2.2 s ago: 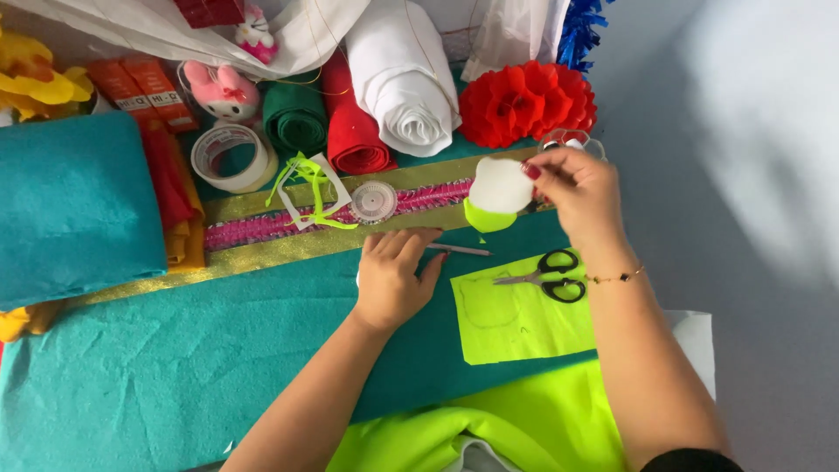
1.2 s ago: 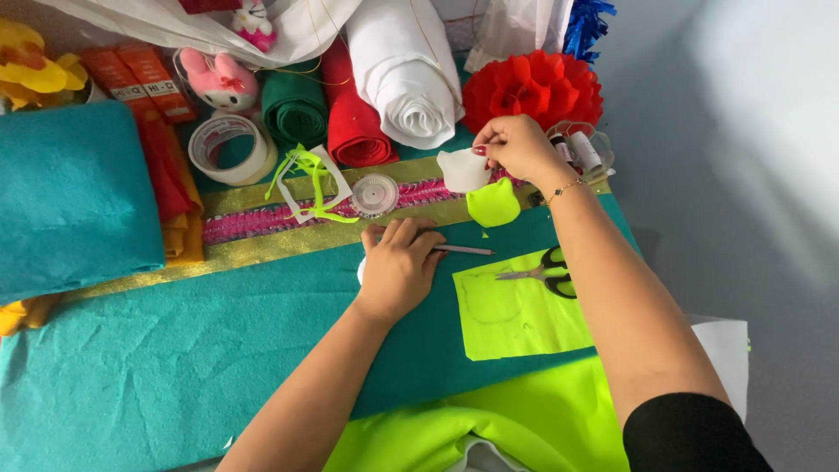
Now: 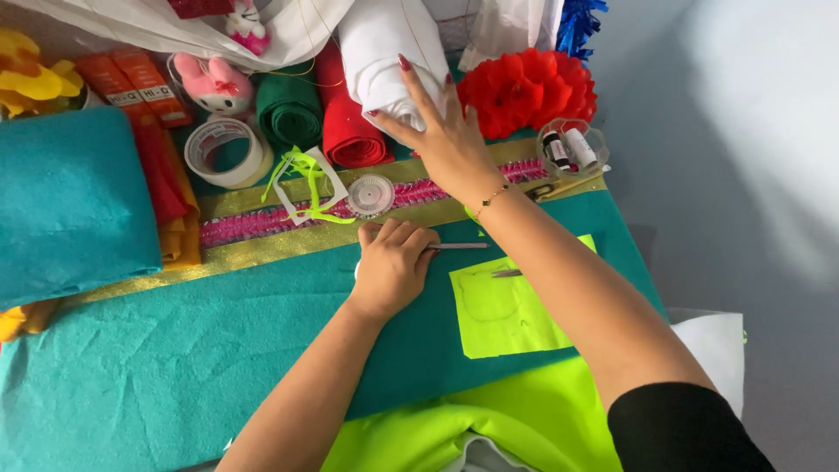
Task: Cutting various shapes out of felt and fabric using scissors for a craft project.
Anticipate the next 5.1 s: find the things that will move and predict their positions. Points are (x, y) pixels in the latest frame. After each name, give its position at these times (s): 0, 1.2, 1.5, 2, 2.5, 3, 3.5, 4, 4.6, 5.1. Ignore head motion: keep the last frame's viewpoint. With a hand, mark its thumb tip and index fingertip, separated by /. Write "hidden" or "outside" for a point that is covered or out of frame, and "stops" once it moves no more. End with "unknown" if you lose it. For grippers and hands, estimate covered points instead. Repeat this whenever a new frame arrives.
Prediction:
round white pin wheel: (370, 195) (370, 195) (370, 195) (370, 195) (369, 203) (431, 154) (586, 137) stops
bunch of green and white felt scraps: (307, 185) (307, 185) (307, 185) (307, 185) (317, 182) (313, 180) (313, 181) (313, 181) (314, 177) (313, 159)
white felt roll: (393, 60) (397, 46) (399, 48) (404, 74) stops
left hand: (432, 245)/(433, 244) (349, 116)/(359, 97) (368, 152)/(345, 101) (294, 120)/(307, 141) (301, 165)/(293, 174) (301, 178)/(298, 184) (307, 181)/(297, 186) (287, 174)/(281, 173) (349, 193)/(299, 164) (292, 172)/(298, 153)
right hand: (440, 136)/(373, 110) (422, 104)/(384, 54) (403, 112)/(407, 42) (417, 153)/(403, 141) (379, 215)/(377, 176) (447, 151)/(447, 134) (588, 133)/(603, 123) (749, 146)/(801, 144) (787, 237)/(801, 231) (778, 239)/(780, 237)

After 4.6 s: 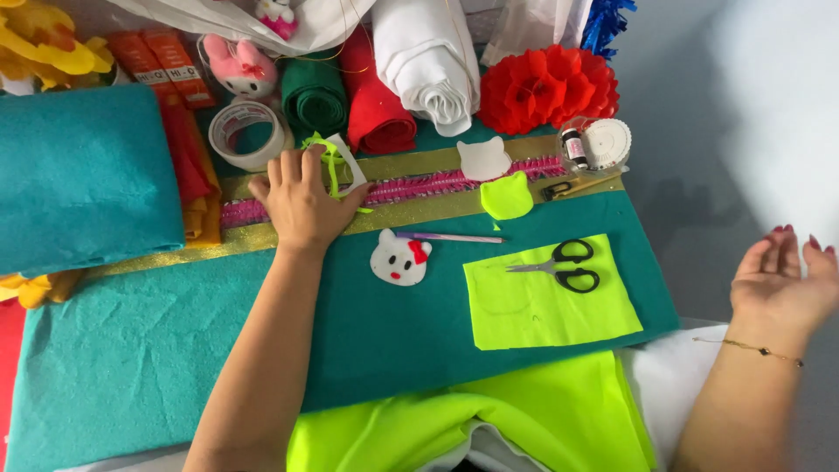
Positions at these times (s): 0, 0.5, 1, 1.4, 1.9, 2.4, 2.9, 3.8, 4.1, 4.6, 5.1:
bunch of green and white felt scraps: (336, 165) (333, 148) (235, 269) (185, 290) (163, 297) stops
tiny neon green felt snippet: (496, 227) (496, 227) (496, 227) (496, 227) (496, 227) (496, 227) (496, 227) (496, 227) (496, 230) (476, 284) (447, 360)
left hand: (367, 184)/(319, 152) (311, 160)/(317, 141) (226, 262)/(239, 250) (172, 301)/(178, 259) (312, 387)/(303, 373) (295, 423)/(252, 401) (243, 416)/(254, 407) (246, 340)/(246, 351) (239, 340)/(243, 355) (391, 395)/(411, 366) (458, 385)/(466, 375)
right hand: (806, 250)/(821, 246) (797, 252)/(799, 250) (792, 258)/(793, 255) (787, 252)/(789, 252) (754, 248)/(765, 238) (700, 261)/(705, 261) (706, 247)/(709, 244) (547, 237)/(542, 232) (505, 229)/(497, 223) (490, 322)/(490, 325) (468, 373)/(468, 367)

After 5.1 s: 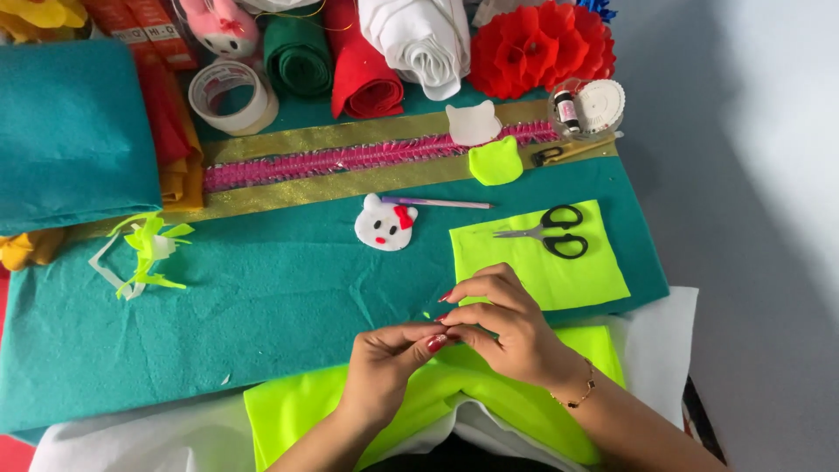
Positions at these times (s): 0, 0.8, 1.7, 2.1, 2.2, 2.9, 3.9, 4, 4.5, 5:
black-handled scissors: (545, 232) (545, 232) (545, 232) (551, 235) (552, 234) (609, 251) (702, 130) (683, 212) (664, 263) (613, 255)
neon green felt sheet with traced outline: (537, 258) (537, 258) (537, 258) (537, 258) (537, 258) (537, 258) (544, 226) (535, 213) (536, 240) (515, 193)
left hand: (440, 343)/(448, 334) (430, 313)/(433, 317) (110, 229)/(104, 234) (97, 254)/(92, 247) (163, 241)/(146, 238) (357, 267)/(362, 250) (495, 240)/(509, 233) (493, 222)/(505, 211) (519, 261)/(547, 234) (512, 250)/(502, 163)
right hand: (447, 327)/(446, 321) (652, 206)/(617, 215) (606, 227)/(604, 214) (582, 252)/(571, 225) (580, 254)/(577, 224) (592, 266)/(599, 239) (643, 185)/(670, 187) (657, 307)/(628, 246) (697, 348)/(619, 288) (614, 293)/(572, 297)

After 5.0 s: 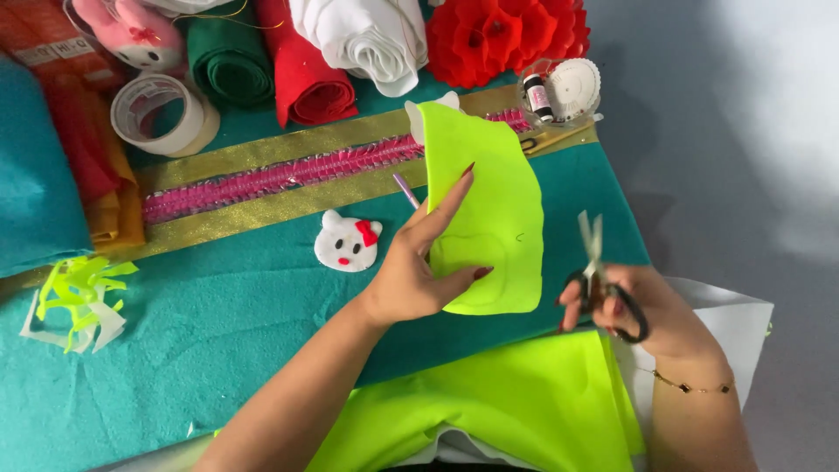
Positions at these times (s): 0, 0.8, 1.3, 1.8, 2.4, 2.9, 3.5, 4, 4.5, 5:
black-handled scissors: (596, 282) (521, 314) (526, 291) (521, 298) (552, 271) (592, 249) (615, 265) (596, 376) (609, 398) (599, 393)
neon green felt sheet with traced outline: (482, 214) (461, 182) (473, 199) (474, 182) (464, 195) (503, 251) (510, 270) (518, 283) (533, 304) (528, 316)
left hand: (489, 268)/(469, 175) (482, 246)/(412, 152) (473, 243)/(458, 172) (471, 233)/(452, 165) (439, 216)/(430, 163) (473, 263)/(498, 222) (490, 290)/(517, 232) (504, 323)/(533, 249) (500, 351)/(537, 247) (498, 363)/(551, 259)
right hand: (604, 305)/(562, 304) (515, 350)/(482, 315) (536, 311)/(488, 304) (535, 325)/(484, 315) (572, 290)/(508, 285) (552, 274)/(563, 229) (599, 301)/(618, 303) (589, 401)/(550, 365) (607, 423)/(556, 403) (594, 415)/(563, 410)

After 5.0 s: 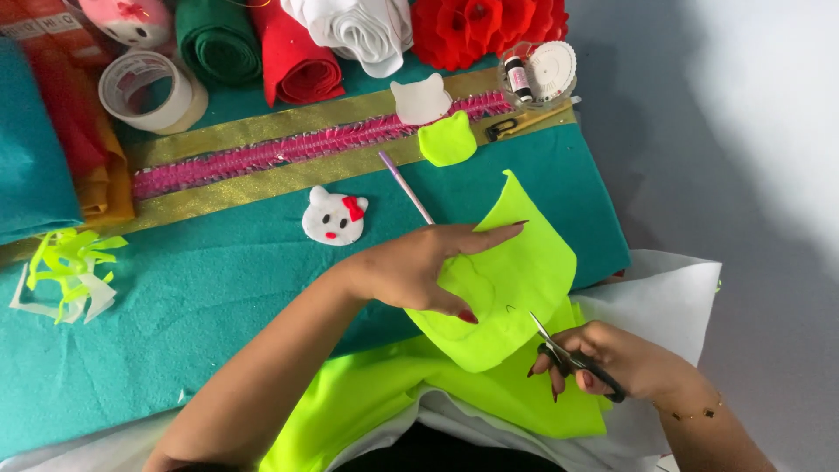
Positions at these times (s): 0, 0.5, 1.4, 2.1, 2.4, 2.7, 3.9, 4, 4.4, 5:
right hand: (563, 375)/(537, 376) (564, 376)/(547, 379) (558, 379)/(561, 386) (554, 382)/(548, 385) (554, 388)/(555, 388) (558, 380)/(551, 390) (562, 389)/(565, 397) (560, 387)/(560, 394) (548, 389)/(547, 392) (550, 390)/(545, 389)

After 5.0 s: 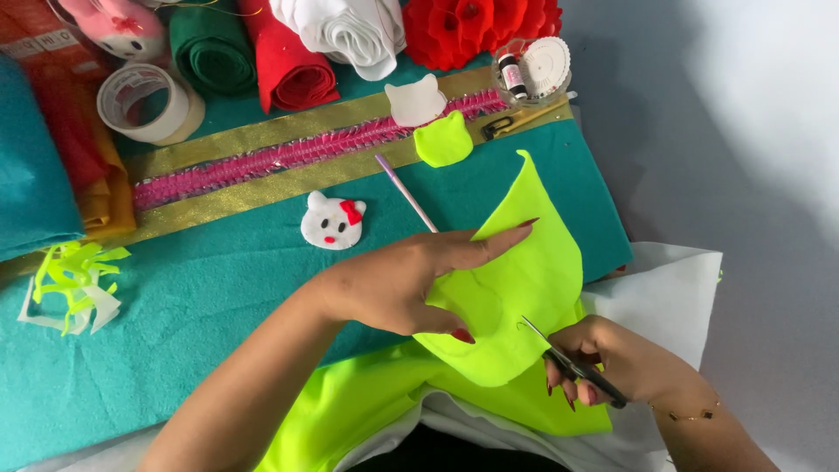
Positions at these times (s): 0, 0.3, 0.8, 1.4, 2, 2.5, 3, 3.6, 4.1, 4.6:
black-handled scissors: (565, 361) (564, 360) (566, 363) (559, 357) (554, 355) (554, 353) (549, 348) stops
neon green felt sheet with traced outline: (506, 281) (507, 281) (508, 285) (501, 287) (501, 288) (505, 287) (498, 282) (497, 285) (495, 288) (490, 295)
right hand: (555, 390)/(550, 389) (556, 393)/(550, 390) (552, 394)/(544, 387) (544, 394)/(546, 388) (567, 384)/(533, 383) (574, 379)/(535, 380) (565, 380)/(532, 376) (553, 375)/(534, 375) (555, 374)/(533, 377) (553, 380)/(536, 382)

